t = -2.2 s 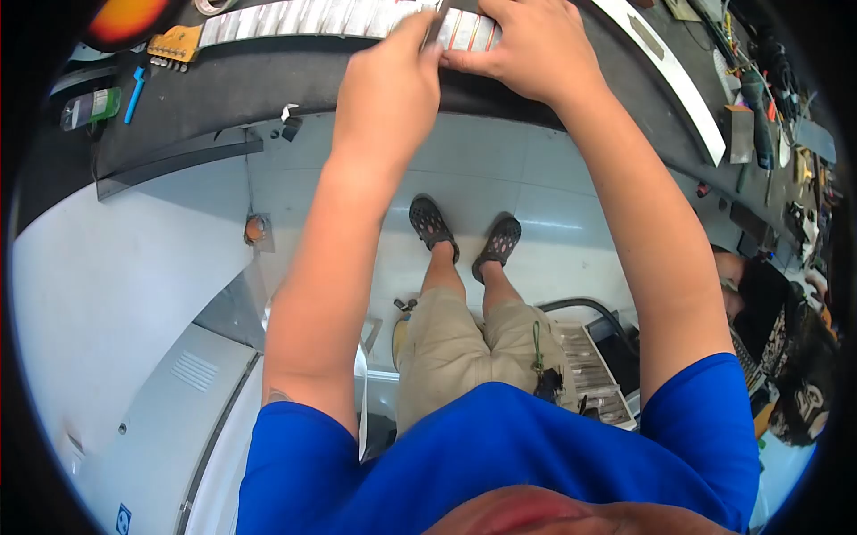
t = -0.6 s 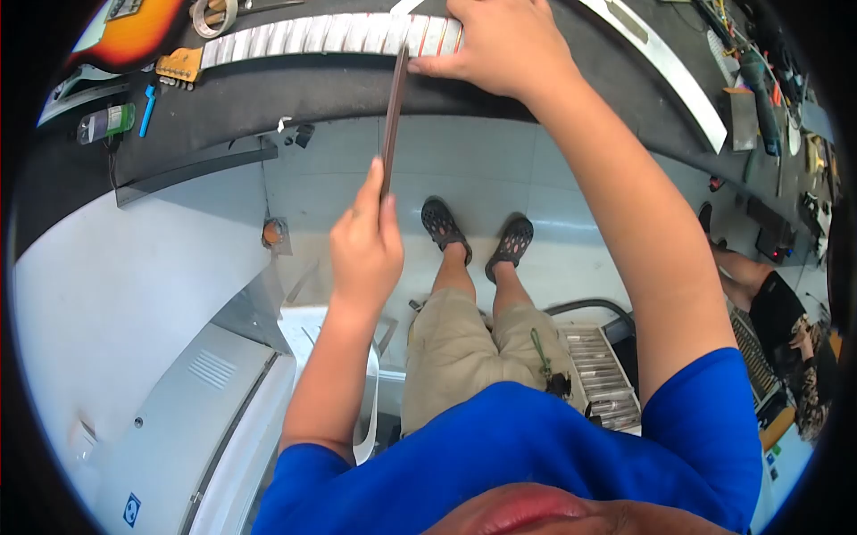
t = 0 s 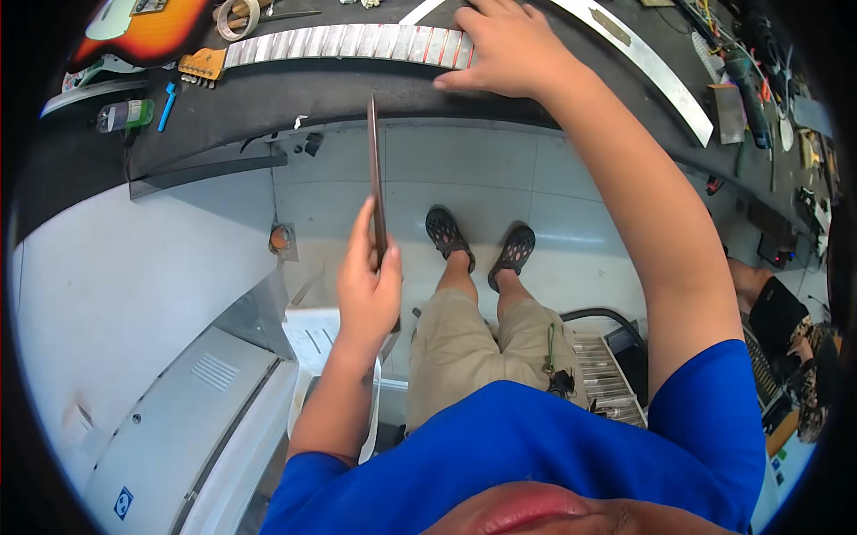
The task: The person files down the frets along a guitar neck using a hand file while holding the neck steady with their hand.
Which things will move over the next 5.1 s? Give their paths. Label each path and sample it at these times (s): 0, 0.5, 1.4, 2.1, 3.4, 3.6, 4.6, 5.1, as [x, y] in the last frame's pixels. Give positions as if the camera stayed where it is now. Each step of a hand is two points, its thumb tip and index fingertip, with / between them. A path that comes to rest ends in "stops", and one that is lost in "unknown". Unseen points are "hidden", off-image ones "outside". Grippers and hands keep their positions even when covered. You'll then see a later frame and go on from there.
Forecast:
long metal hand file: [376, 174] [411, 124] [415, 108] [422, 77] [419, 92] [442, 25] [388, 102] [414, 48]
left hand: [392, 251]/[377, 207] [400, 208]/[402, 163] [412, 190]/[408, 135] [411, 155]/[409, 112] [416, 154]/[415, 107] [424, 80]/[427, 38] [385, 182]/[380, 129] [402, 127]/[403, 75]
right hand: [446, 82]/[473, 25] [486, 84]/[516, 45] [515, 92]/[548, 54] [524, 105]/[559, 72] [525, 105]/[558, 72] [523, 101]/[551, 68] [482, 90]/[495, 47] [480, 90]/[496, 46]

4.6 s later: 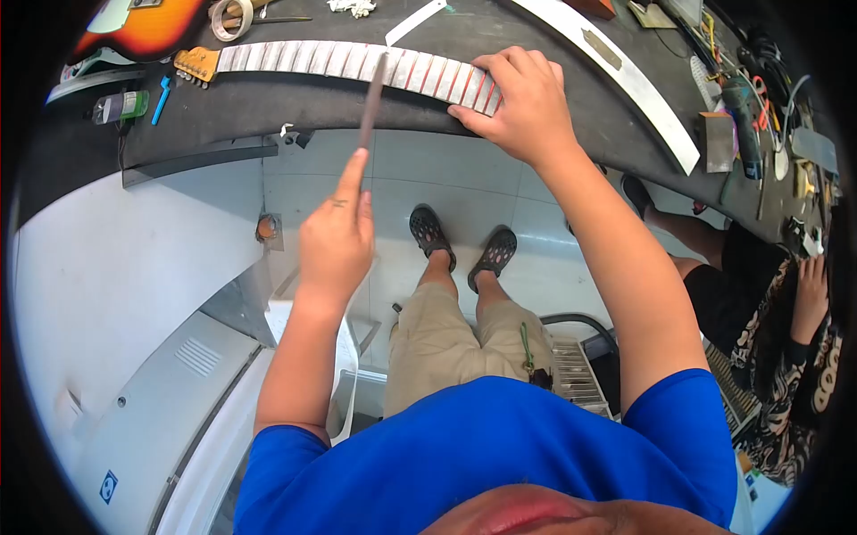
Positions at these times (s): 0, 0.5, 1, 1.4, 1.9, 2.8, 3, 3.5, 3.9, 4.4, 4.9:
long metal hand file: [368, 120] [396, 68] [411, 96] [407, 89] [423, 54] [398, 106] [415, 72] [416, 71] [418, 66] [395, 118] [398, 113]
left hand: [362, 198]/[358, 148] [380, 146]/[383, 96] [400, 171]/[402, 121] [393, 158]/[395, 118] [407, 91]/[416, 52] [385, 169]/[387, 123] [395, 124]/[401, 83] [400, 123]/[400, 84] [404, 104]/[406, 67] [382, 186]/[381, 143] [389, 164]/[387, 119]
right hand: [462, 111]/[479, 67] [460, 111]/[479, 67] [471, 111]/[494, 75] [470, 112]/[494, 76] [470, 110]/[498, 80] [471, 111]/[498, 80] [471, 111]/[497, 79] [469, 116]/[494, 84] [467, 117]/[491, 84] [470, 113]/[493, 78] [468, 113]/[490, 76]

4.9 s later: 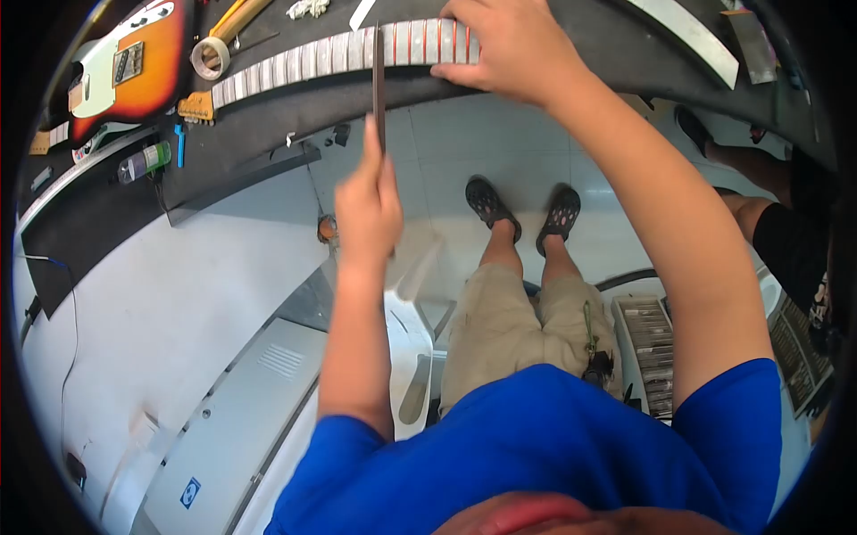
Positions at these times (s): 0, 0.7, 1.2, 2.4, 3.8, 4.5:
long metal hand file: [379, 94] [379, 104] [369, 126] [370, 55] [368, 16] [379, 92]
left hand: [386, 147]/[369, 103] [386, 174]/[373, 130] [372, 201]/[356, 159] [374, 127]/[366, 84] [375, 86]/[368, 40] [382, 172]/[371, 128]
right hand: [447, 71]/[455, 25] [448, 66]/[453, 20] [445, 67]/[442, 20] [440, 66]/[437, 20] [446, 68]/[447, 20] [444, 70]/[445, 20]

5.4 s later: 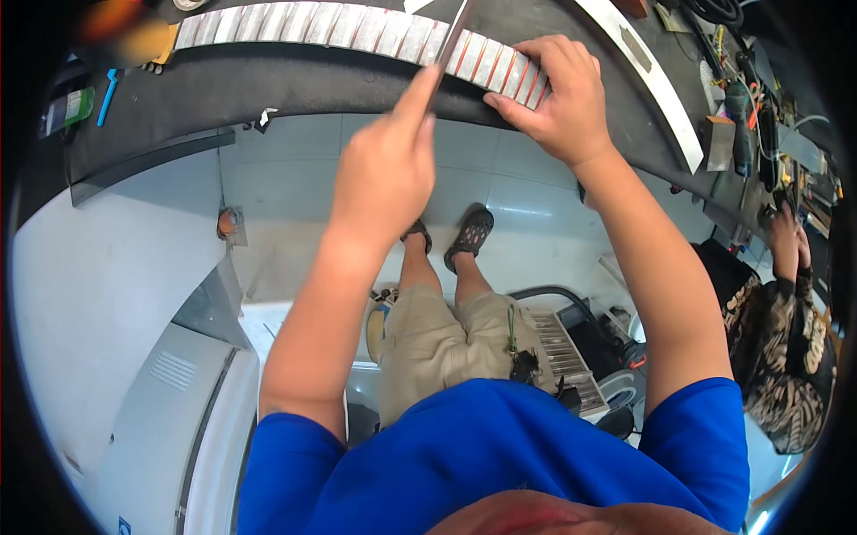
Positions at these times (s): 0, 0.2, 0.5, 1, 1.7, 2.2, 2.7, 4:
long metal hand file: [449, 47] [418, 126] [448, 43] [425, 102] [393, 155] [451, 29] [446, 50] [447, 53]
left hand: [417, 131]/[427, 77] [402, 205]/[401, 155] [421, 122]/[432, 65] [402, 188]/[407, 135] [377, 248]/[375, 201] [443, 89]/[443, 42] [424, 126]/[432, 73] [436, 101]/[431, 57]

